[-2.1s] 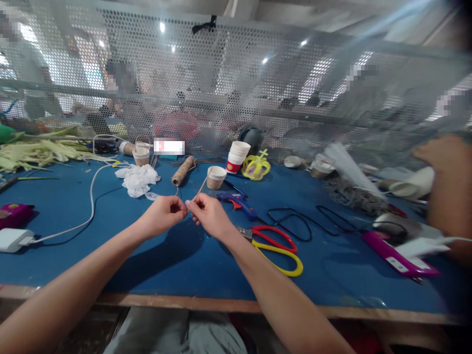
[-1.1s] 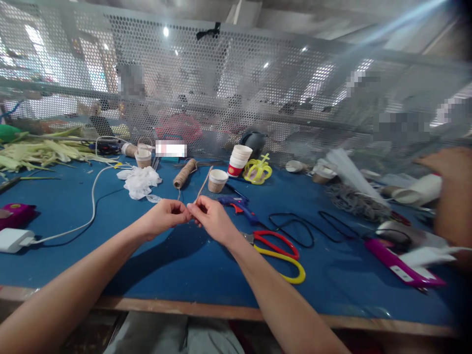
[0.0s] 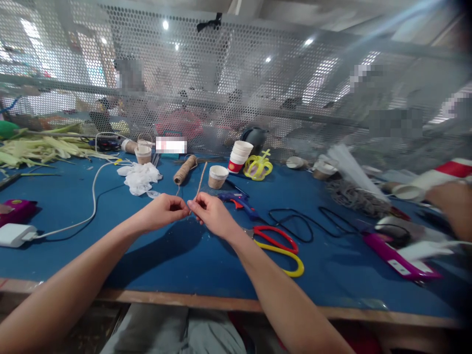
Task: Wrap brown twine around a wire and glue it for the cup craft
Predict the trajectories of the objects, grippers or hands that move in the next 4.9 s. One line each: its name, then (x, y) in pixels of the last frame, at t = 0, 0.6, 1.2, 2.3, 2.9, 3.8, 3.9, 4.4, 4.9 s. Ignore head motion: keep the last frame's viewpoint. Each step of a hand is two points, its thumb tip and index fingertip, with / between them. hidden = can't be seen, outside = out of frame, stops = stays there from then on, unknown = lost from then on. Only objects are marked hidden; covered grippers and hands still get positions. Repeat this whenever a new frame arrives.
twine-wrapped wire: (198, 189) (196, 189) (199, 188) (181, 179) (172, 178) (165, 179) stops
blue hot glue gun: (238, 201) (238, 201) (238, 201) (238, 201) (238, 201) (238, 201) (237, 200) (235, 198) (236, 183)
left hand: (189, 213)/(184, 219) (193, 213)/(184, 220) (191, 214)/(183, 218) (191, 195)/(185, 198) (188, 194)/(186, 200) (184, 191)/(180, 194) (182, 190)/(178, 193) stops
right hand: (189, 202)/(196, 209) (186, 203)/(193, 210) (187, 202)/(196, 209) (188, 197)/(189, 205) (188, 198)/(191, 204) (195, 193)/(193, 199) (215, 179)/(212, 185) (237, 202)/(238, 199) (227, 194)/(228, 195)

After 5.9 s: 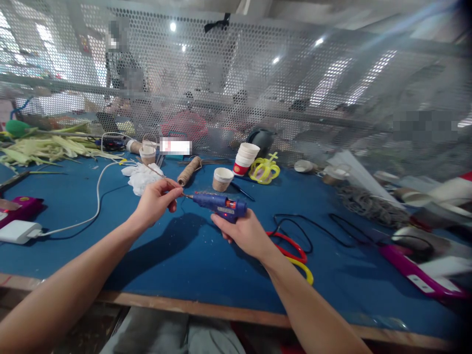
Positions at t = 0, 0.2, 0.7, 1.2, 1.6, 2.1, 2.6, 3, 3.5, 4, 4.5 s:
blue hot glue gun: (223, 205) (223, 205) (223, 205) (223, 205) (223, 205) (224, 205) (224, 205) (225, 204) (225, 204) (227, 203) (253, 188)
right hand: (213, 216)/(222, 229) (213, 216)/(222, 229) (212, 215)/(222, 228) (213, 216)/(222, 228) (214, 215)/(224, 229) (214, 216)/(225, 231) (214, 216)/(224, 229) (214, 214)/(224, 229) (216, 215)/(226, 231) (216, 214)/(222, 225) (243, 196)/(242, 203)

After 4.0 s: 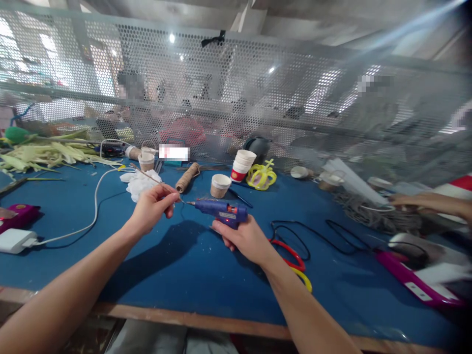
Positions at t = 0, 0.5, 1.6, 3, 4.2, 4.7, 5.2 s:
twine-wrapped wire: (162, 185) (162, 185) (193, 203) (212, 202) (220, 196) stops
blue hot glue gun: (223, 211) (249, 196) (257, 223) stops
left hand: (181, 194)/(176, 197) (180, 196)/(177, 198) (201, 234)/(193, 237) (204, 224)/(197, 224) (198, 216)/(190, 223) (193, 223)/(193, 224) (196, 224)/(192, 226)
right hand: (214, 222)/(219, 233) (239, 203)/(239, 210) (191, 215)/(189, 213) (198, 215)/(203, 214) (202, 204)/(210, 207) stops

